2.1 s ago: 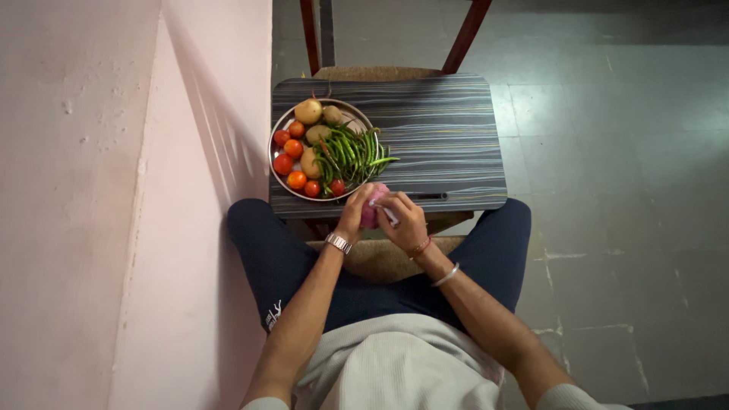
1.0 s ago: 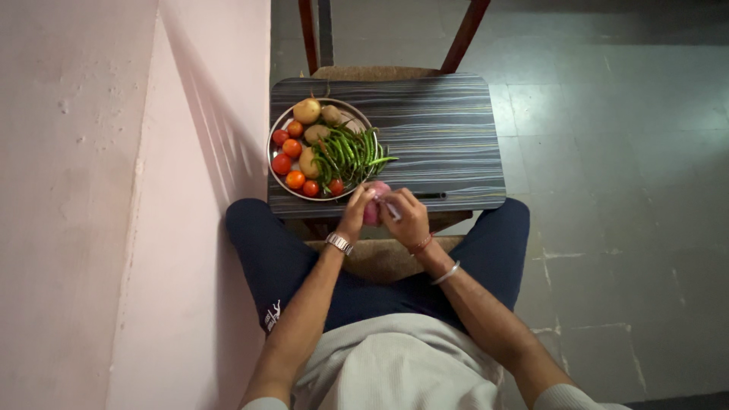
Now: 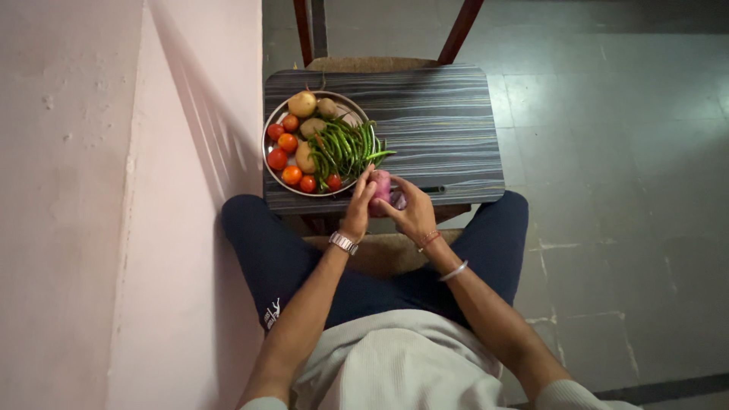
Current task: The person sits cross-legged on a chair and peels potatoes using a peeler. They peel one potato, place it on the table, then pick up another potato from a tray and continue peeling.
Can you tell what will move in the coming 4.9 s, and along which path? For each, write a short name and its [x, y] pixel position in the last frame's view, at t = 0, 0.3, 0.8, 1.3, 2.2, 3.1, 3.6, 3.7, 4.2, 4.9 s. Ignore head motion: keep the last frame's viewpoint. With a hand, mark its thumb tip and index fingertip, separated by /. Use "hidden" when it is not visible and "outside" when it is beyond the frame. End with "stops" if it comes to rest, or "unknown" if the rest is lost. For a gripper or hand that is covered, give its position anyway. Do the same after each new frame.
pinkish-red sweet potato: [379, 191] [390, 190] [452, 125] [458, 98] [482, 92] [487, 105] stops
yellow potato: [302, 104] [302, 104] [302, 104] [302, 104] [302, 104] [302, 104] [302, 104] [302, 104] [316, 107] [319, 90]
small white and purple cloth: [398, 199] [403, 202] [462, 156] [476, 129] [480, 128] [479, 181] [472, 184] [470, 184] [454, 188] [448, 196]
left hand: [372, 182]/[372, 163] [387, 194]/[379, 165] [388, 191]/[383, 164] [395, 194]/[384, 165] [395, 198]/[385, 175] [378, 183]/[382, 174] [323, 106]/[316, 100] [321, 105]/[307, 91] [313, 113]/[303, 101] [321, 104]/[301, 83]
right hand: [377, 202]/[393, 175] [380, 202]/[398, 177] [457, 122]/[458, 124] [464, 94]/[464, 97] [474, 100]/[488, 108] [481, 143]/[498, 139] [458, 173]/[468, 161] [454, 174]/[463, 162] [444, 183]/[448, 174] [438, 192]/[439, 182]

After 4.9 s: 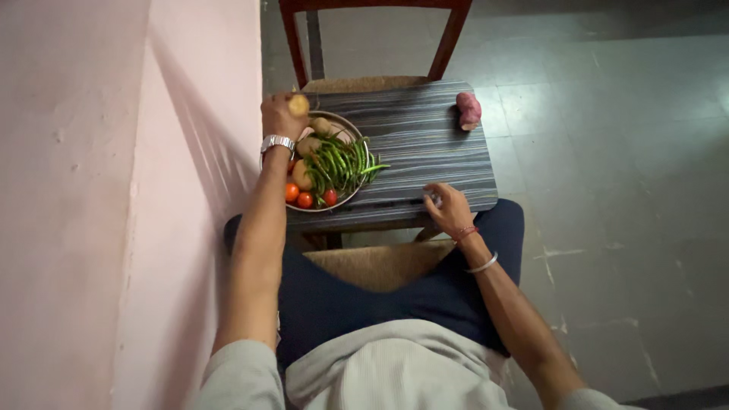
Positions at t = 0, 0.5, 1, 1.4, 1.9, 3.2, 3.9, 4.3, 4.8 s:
yellow potato: [297, 106] [371, 189] [374, 212] [369, 208] [370, 216] [372, 217] [373, 218] [372, 212] [373, 212]
small white and purple cloth: [436, 200] [436, 195] [400, 210] [379, 216] [393, 213] [395, 212] [395, 213] [382, 226] [389, 223]
left hand: [308, 118]/[288, 99] [373, 188]/[378, 173] [377, 205]/[381, 197] [361, 201]/[375, 190] [368, 203]/[379, 191] [371, 205]/[382, 200] [371, 204]/[384, 199] [365, 200]/[383, 198] [370, 203]/[384, 201]
right hand: [426, 196]/[426, 187] [428, 197]/[437, 190] [395, 215]/[402, 205] [372, 225]/[372, 212] [385, 212]/[384, 201] [387, 211]/[385, 200] [388, 211]/[386, 200] [377, 231]/[373, 217] [379, 224]/[376, 211]

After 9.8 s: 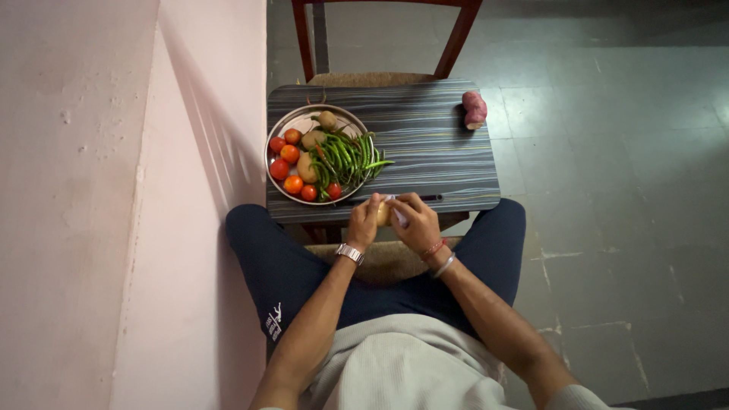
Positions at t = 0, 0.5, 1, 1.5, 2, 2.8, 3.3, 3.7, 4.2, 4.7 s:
yellow potato: [383, 213] [382, 209] [381, 209] [379, 209] [378, 201] stops
small white and purple cloth: [399, 212] [393, 216] [391, 219] [394, 217] [385, 225] [390, 215] [384, 225] [398, 207] [380, 221] [396, 206]
left hand: [376, 196]/[387, 198] [372, 192]/[387, 197] [377, 196]/[386, 203] [373, 194]/[384, 197] [366, 194]/[380, 194] [370, 193]/[378, 199] [363, 191]/[375, 191] [374, 193]/[378, 194] [364, 189]/[372, 192] [364, 187]/[380, 195]
right hand: [391, 214]/[388, 201] [385, 218]/[383, 205] [384, 221]/[382, 207] [385, 217]/[382, 205] [380, 227]/[373, 212] [387, 216]/[380, 201] [378, 224]/[371, 211] [390, 205]/[387, 193] [374, 222]/[368, 208] [389, 204]/[383, 192]

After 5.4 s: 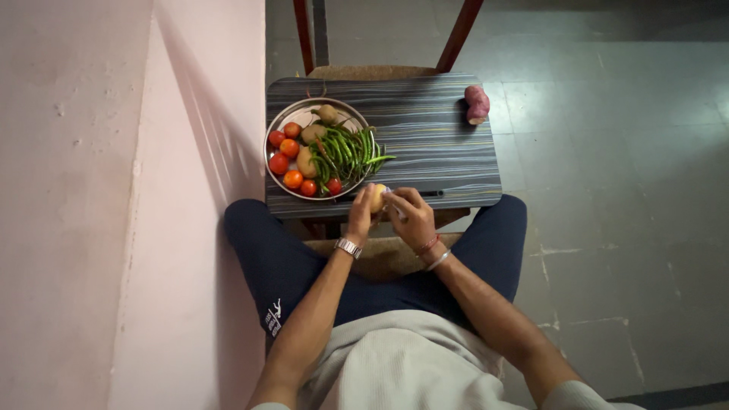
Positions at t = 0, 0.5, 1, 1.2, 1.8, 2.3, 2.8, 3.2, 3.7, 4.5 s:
small white and purple cloth: [396, 206] [384, 216] [394, 210] [383, 218] [398, 204] [398, 208] [385, 218] [402, 204] [386, 218] [382, 221]
right hand: [388, 204]/[384, 192] [379, 215]/[372, 204] [385, 207]/[381, 194] [375, 217]/[370, 204] [389, 201]/[387, 188] [389, 203]/[387, 192] [376, 217]/[373, 205] [394, 200]/[392, 190] [377, 217]/[373, 204] [373, 218]/[370, 208]

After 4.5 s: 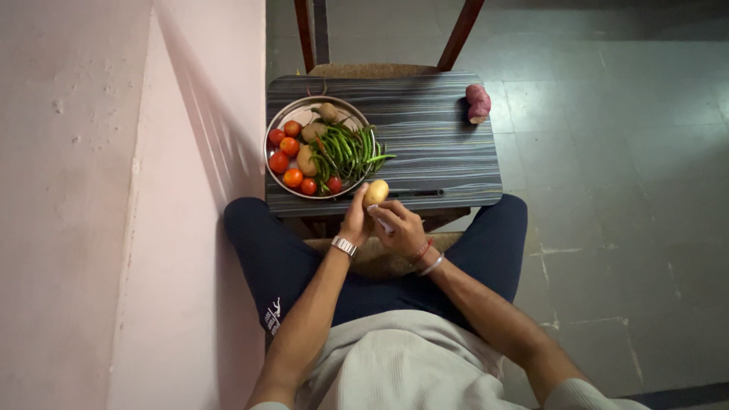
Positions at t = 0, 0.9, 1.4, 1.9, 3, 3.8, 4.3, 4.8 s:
small white and purple cloth: [383, 221] [386, 217] [394, 212] [383, 221] [395, 211] [398, 208] [391, 217] [394, 213]
left hand: [362, 186]/[379, 189] [370, 190]/[386, 202] [371, 189]/[389, 203] [365, 190]/[385, 198] [369, 187]/[383, 203] [375, 191]/[389, 194] [363, 187]/[379, 203] [370, 190]/[383, 195]
right hand: [374, 218]/[371, 209] [379, 216]/[376, 206] [385, 207]/[385, 197] [374, 220]/[373, 209] [385, 208]/[383, 196] [389, 205]/[388, 193] [381, 212]/[379, 197] [385, 209]/[384, 198]

